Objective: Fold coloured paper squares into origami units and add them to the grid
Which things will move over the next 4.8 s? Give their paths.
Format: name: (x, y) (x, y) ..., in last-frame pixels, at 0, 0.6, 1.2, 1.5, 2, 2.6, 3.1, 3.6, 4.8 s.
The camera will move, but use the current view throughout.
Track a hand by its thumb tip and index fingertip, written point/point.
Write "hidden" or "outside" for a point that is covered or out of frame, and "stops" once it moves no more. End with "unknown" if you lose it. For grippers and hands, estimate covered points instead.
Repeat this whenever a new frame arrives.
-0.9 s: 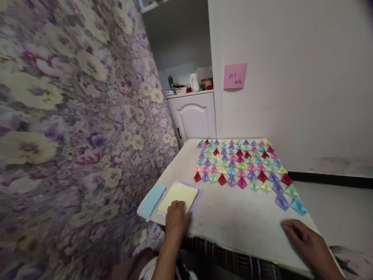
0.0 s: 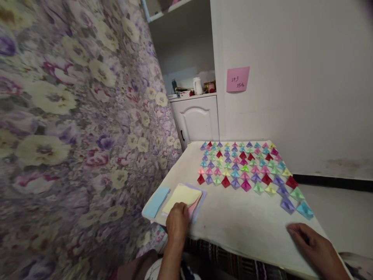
pale yellow paper square: (183, 198) (244, 215) (265, 229) (270, 235) (276, 226) (272, 222) (269, 217) (269, 231) (265, 233)
left hand: (186, 207)/(188, 211) (248, 237)/(248, 246) (236, 213)/(234, 206) (250, 223)/(248, 224) (256, 219)/(253, 220) (254, 219)/(251, 210) (250, 217)/(251, 218) (252, 215)/(248, 214) (259, 219)/(259, 216)
right hand: (289, 232)/(289, 230) (267, 230)/(254, 229) (275, 234)/(266, 224) (280, 238)/(268, 227) (294, 227)/(280, 217) (287, 228)/(285, 217) (289, 227)/(285, 224) (284, 227)/(284, 231) (273, 233)/(271, 235)

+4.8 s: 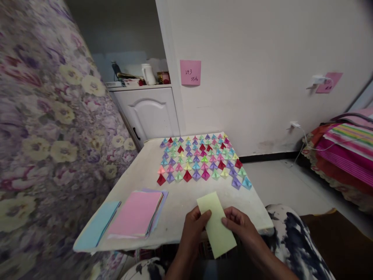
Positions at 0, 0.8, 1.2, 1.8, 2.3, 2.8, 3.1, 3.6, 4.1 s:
pale yellow paper square: (216, 224) (214, 223) (224, 242) (223, 208) (220, 201) (214, 203) (210, 204) (215, 209) (215, 204)
left hand: (213, 210)/(214, 207) (217, 217)/(219, 216) (227, 237)/(229, 236) (205, 205)/(212, 202) (218, 209)/(219, 207) (220, 207)/(219, 205) (218, 206)/(216, 207) (224, 213)/(222, 210) (221, 207)/(228, 214)
right hand: (224, 220)/(223, 221) (223, 220)/(226, 225) (228, 220)/(229, 216) (238, 201)/(235, 196) (235, 197)/(234, 192) (231, 202)/(228, 202) (237, 205)/(235, 195) (236, 217)/(230, 214) (231, 210)/(235, 214)

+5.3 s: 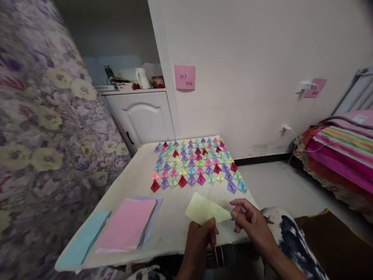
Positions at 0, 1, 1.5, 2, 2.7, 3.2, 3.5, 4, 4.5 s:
pale yellow paper square: (207, 211) (219, 216) (223, 217) (221, 223) (222, 231) (222, 232) (222, 230) (223, 234) (224, 236)
left hand: (215, 217)/(218, 236) (223, 226)/(224, 239) (220, 223)/(221, 227) (208, 216)/(212, 223) (215, 222)/(217, 227) (218, 224)/(218, 228) (217, 224)/(217, 226) (213, 219)/(210, 229) (206, 217)/(208, 226)
right hand: (233, 212)/(231, 206) (226, 221)/(232, 226) (226, 224)/(225, 227) (225, 231)/(223, 231) (222, 233)/(223, 236) (224, 231)/(225, 231) (226, 226)/(226, 228) (225, 231)/(230, 236) (228, 233)/(232, 237)

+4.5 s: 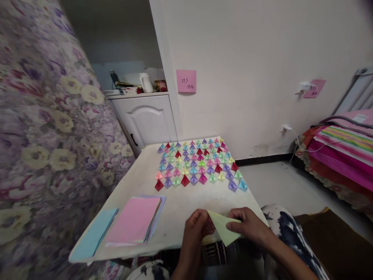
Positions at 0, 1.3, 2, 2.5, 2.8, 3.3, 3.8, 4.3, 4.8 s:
pale yellow paper square: (224, 228) (236, 218) (221, 201) (225, 204) (225, 204) (222, 203) (221, 203) (220, 206) (226, 209)
left hand: (208, 211)/(210, 219) (247, 226)/(248, 222) (226, 206)/(225, 202) (231, 209)/(229, 206) (231, 210)/(228, 207) (230, 210)/(227, 205) (230, 209)/(228, 204) (230, 211)/(229, 210) (236, 223)/(235, 211)
right hand: (228, 225)/(231, 229) (246, 221)/(245, 222) (241, 201)/(237, 197) (238, 201)/(234, 199) (237, 201)/(233, 201) (236, 203)/(234, 205) (234, 205)/(228, 206) (236, 207)/(230, 207) (240, 209)/(233, 212)

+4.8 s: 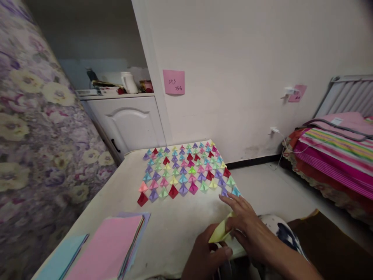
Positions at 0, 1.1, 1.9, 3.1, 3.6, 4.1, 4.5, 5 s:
pale yellow paper square: (220, 231) (222, 247) (218, 239) (218, 229) (222, 227) (219, 225) (218, 230) (221, 218)
left hand: (232, 252)/(230, 232) (219, 245)/(216, 249) (209, 239)/(209, 237) (216, 229)/(216, 233) (210, 223)/(211, 231) (223, 233)/(223, 234) (223, 234)/(224, 237) (223, 233)/(222, 242)
right hand: (236, 230)/(228, 234) (245, 252)/(227, 256) (237, 244)/(226, 246) (220, 230)/(218, 208) (222, 229)/(220, 209) (223, 222)/(222, 206) (218, 223)/(217, 209) (222, 210)/(223, 199)

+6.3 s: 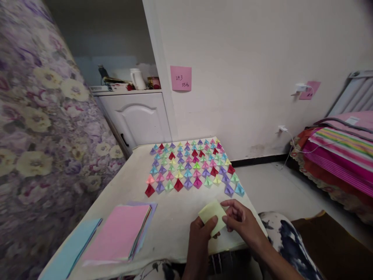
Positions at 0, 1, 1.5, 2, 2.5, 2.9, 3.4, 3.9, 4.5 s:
pale yellow paper square: (213, 216) (211, 215) (212, 213) (215, 213) (222, 215) (222, 216) (223, 217) (222, 217) (226, 218)
left hand: (217, 217)/(219, 220) (218, 218)/(218, 212) (219, 219)/(218, 213) (222, 218)/(220, 212) (219, 216)/(222, 232) (216, 215)/(223, 223) (209, 210)/(224, 225) (220, 216)/(225, 222) (223, 219)/(225, 225)
right hand: (223, 216)/(222, 207) (223, 214)/(224, 218) (223, 213)/(220, 208) (223, 213)/(223, 217) (224, 214)/(225, 217) (230, 221)/(223, 220) (233, 222)/(225, 224) (234, 211)/(230, 203) (226, 220)/(226, 210)

